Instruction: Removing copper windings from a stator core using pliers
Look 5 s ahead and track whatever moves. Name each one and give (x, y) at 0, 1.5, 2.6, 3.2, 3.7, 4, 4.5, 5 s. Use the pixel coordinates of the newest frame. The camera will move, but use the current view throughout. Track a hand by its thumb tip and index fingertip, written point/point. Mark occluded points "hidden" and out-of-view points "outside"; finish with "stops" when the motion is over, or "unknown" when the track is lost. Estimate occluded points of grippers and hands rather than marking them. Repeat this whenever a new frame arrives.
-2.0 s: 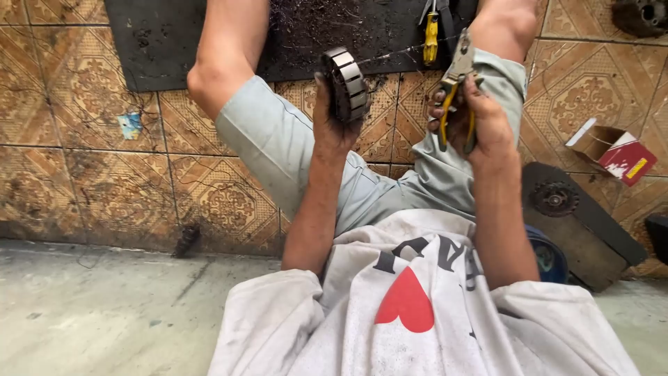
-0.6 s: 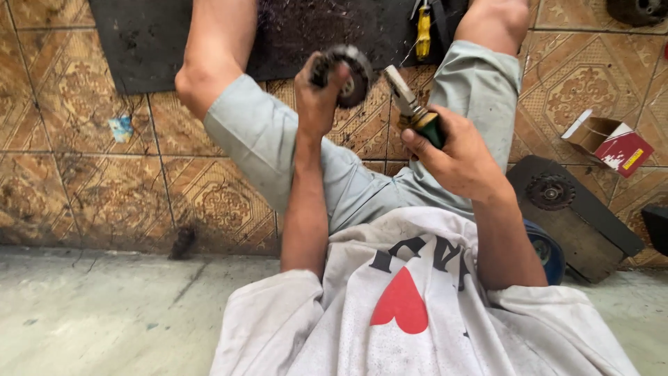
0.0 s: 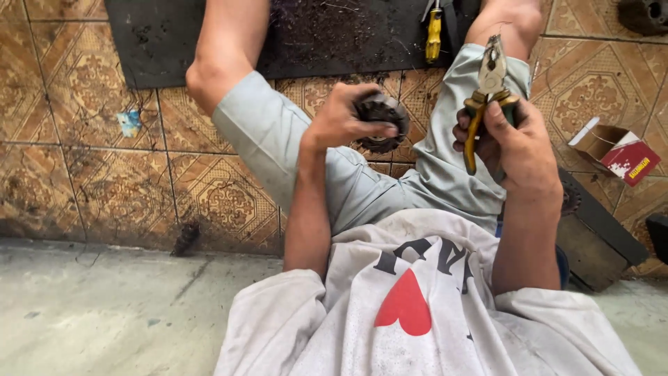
round metal stator core: (380, 122) (373, 96) (376, 119) (324, 63) (347, 64) (355, 65) (376, 92) (330, 61)
yellow and green handled pliers: (488, 99) (421, 112) (481, 98) (477, 93) (402, 101) (402, 100) (437, 99) (503, 85)
left hand: (395, 133)/(389, 113) (393, 105)/(369, 90) (385, 118)/(390, 109) (320, 49)/(296, 65) (342, 55)/(314, 50) (352, 58)/(348, 58) (382, 87)/(374, 86) (326, 51)/(324, 50)
right hand: (489, 107)/(476, 108) (413, 116)/(425, 135) (507, 92)/(467, 104) (481, 99)/(474, 79) (388, 113)/(406, 128) (392, 111)/(402, 125) (428, 105)/(430, 113) (499, 109)/(478, 108)

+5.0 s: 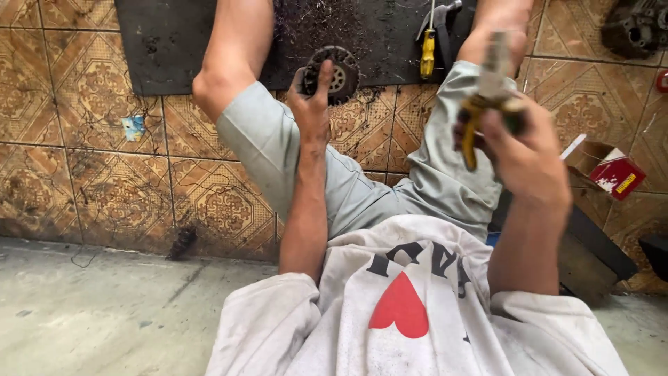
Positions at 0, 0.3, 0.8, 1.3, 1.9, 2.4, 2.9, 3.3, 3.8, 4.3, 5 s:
round metal stator core: (332, 75) (302, 75) (337, 74) (334, 73) (338, 77) (342, 80) (361, 73) (366, 77) (376, 85) (376, 90) (397, 109)
yellow and green handled pliers: (490, 99) (443, 38) (398, 137) (412, 163) (396, 148) (391, 123) (405, 120) (410, 133) (411, 134) (431, 114) (455, 80)
left hand: (328, 66)/(327, 66) (294, 68)/(289, 62) (327, 78)/(317, 62) (340, 82)/(308, 61) (334, 82)/(328, 70) (345, 83)/(337, 71) (363, 91)/(328, 67) (371, 90)/(358, 75) (371, 104)/(383, 95) (370, 98)/(383, 97) (406, 122)/(403, 93)
right hand: (485, 121)/(467, 121) (422, 19)/(433, 17) (404, 138)/(401, 141) (419, 162)/(417, 161) (388, 163)/(393, 156) (379, 137)/(392, 131) (393, 132)/(393, 133) (405, 137)/(406, 144) (406, 136)/(401, 140) (429, 128)/(421, 109) (421, 110)/(428, 91)

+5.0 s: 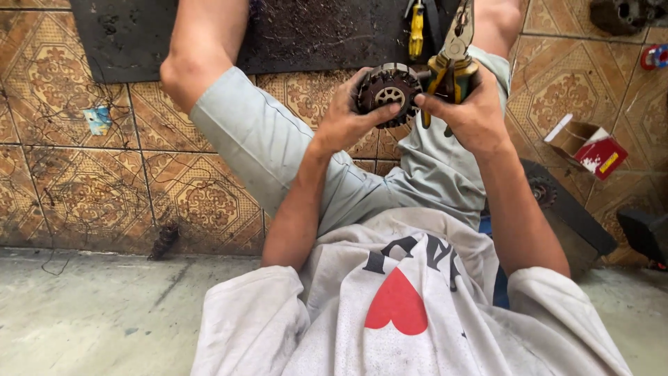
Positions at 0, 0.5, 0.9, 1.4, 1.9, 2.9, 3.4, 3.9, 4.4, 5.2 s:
round metal stator core: (388, 95) (358, 68) (361, 71) (361, 75) (366, 76) (321, 58) (370, 90) (323, 54) (349, 70) (337, 57)
yellow and green handled pliers: (451, 63) (411, 114) (403, 118) (409, 122) (415, 132) (430, 155) (487, 97) (413, 112) (394, 90) (437, 95)
left hand: (399, 109)/(393, 77) (376, 80)/(351, 63) (374, 82)/(351, 68) (374, 87)/(354, 68) (373, 92)/(352, 62) (320, 62)/(320, 41) (379, 100)/(369, 80) (329, 58)/(310, 46) (364, 71)/(340, 56) (338, 51)/(305, 45)
right hand: (415, 96)/(422, 75) (408, 125)/(412, 136) (407, 122)/(412, 134) (407, 126)/(421, 145) (424, 142)/(407, 148) (441, 171)/(421, 157) (495, 120)/(496, 94) (405, 131)/(409, 127) (382, 103)/(404, 99) (443, 107)/(427, 98)

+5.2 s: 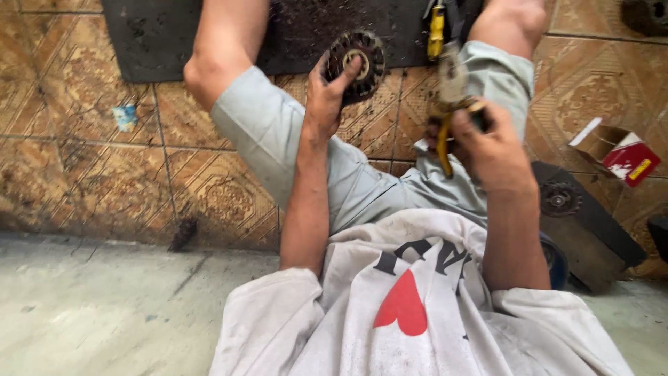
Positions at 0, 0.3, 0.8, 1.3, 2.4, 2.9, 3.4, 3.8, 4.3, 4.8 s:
round metal stator core: (355, 66) (379, 134) (341, 65) (365, 76) (370, 74) (355, 74) (370, 138) (348, 85) (355, 103) (346, 112)
yellow and green handled pliers: (454, 104) (520, 72) (475, 73) (406, 97) (409, 112) (477, 96) (568, 56) (414, 114) (408, 121) (392, 139)
left hand: (356, 61)/(324, 54) (382, 146)/(392, 121) (347, 65)/(310, 52) (380, 81)/(358, 72) (381, 79)/(363, 76) (352, 75)/(323, 57) (379, 145)/(377, 131) (341, 79)/(320, 66) (348, 97)/(350, 87) (318, 92)/(357, 99)
right hand: (460, 117)/(444, 108) (540, 67)/(523, 70) (463, 82)/(463, 83) (394, 113)/(406, 122) (403, 119)/(406, 130) (487, 89)/(470, 102) (590, 23)/(582, 19) (410, 131)/(415, 133) (397, 136)/(407, 148) (380, 153)/(385, 163)

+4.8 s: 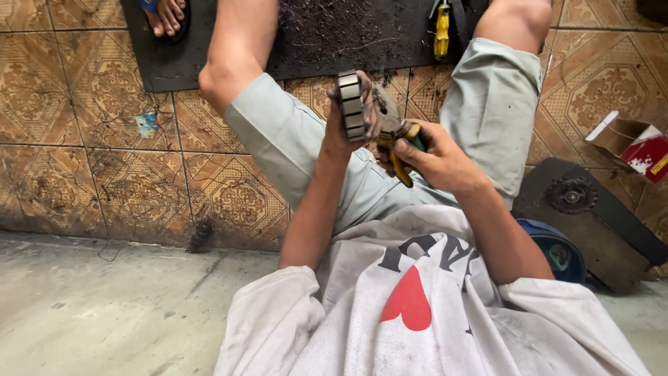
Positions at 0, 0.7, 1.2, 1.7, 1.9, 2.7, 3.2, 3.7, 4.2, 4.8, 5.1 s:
round metal stator core: (354, 106) (382, 104) (383, 100) (371, 85) (360, 78) (354, 81) (387, 130) (368, 85) (376, 83) (386, 87) (382, 91)
yellow and green handled pliers: (396, 129) (440, 105) (430, 112) (421, 125) (433, 116) (432, 116) (449, 73) (439, 98) (413, 99) (424, 108) (431, 116)
left hand: (326, 87)/(365, 92) (397, 118)/(384, 96) (399, 111)/(382, 94) (381, 89)/(365, 79) (354, 71)/(337, 62) (345, 82)/(353, 74) (401, 127)/(395, 116) (377, 81)/(359, 71) (389, 85)/(370, 82) (398, 97)/(380, 84) (384, 92)/(377, 80)
right hand: (384, 144)/(390, 154) (421, 123)/(432, 136) (421, 132)/(437, 122) (413, 138)/(420, 143) (433, 120)/(429, 126) (425, 121)/(431, 132) (434, 79)/(439, 95) (426, 114)/(440, 124) (400, 110)/(415, 117) (408, 115)/(418, 135) (430, 123)/(423, 128)

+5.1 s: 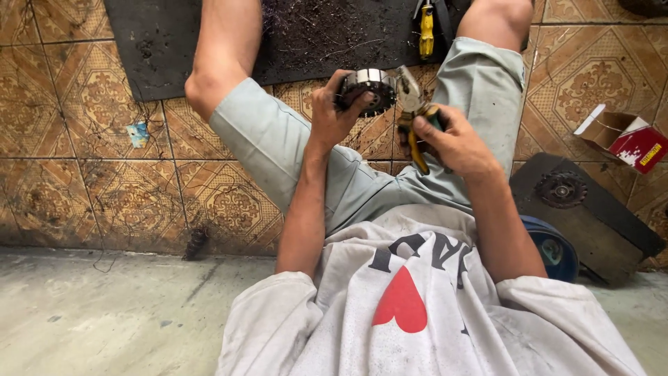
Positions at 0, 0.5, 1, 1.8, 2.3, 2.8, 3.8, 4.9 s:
round metal stator core: (366, 92) (330, 74) (353, 103) (333, 72) (325, 70) (338, 69) (354, 53) (371, 102)
yellow and green handled pliers: (415, 115) (416, 118) (419, 86) (406, 104) (462, 189) (397, 109) (407, 79) (418, 114)
left hand: (368, 93)/(361, 81) (316, 66)/(317, 59) (354, 95)/(346, 102) (338, 62)/(303, 62) (327, 51)/(299, 59) (346, 65)/(304, 62) (377, 50)/(350, 59) (373, 99)/(366, 80)
right hand: (415, 122)/(409, 127) (419, 119)/(415, 124) (418, 75)/(410, 88) (390, 109)/(397, 116) (419, 168)/(405, 143) (390, 126)/(393, 127) (393, 100)/(411, 104) (406, 122)/(422, 137)

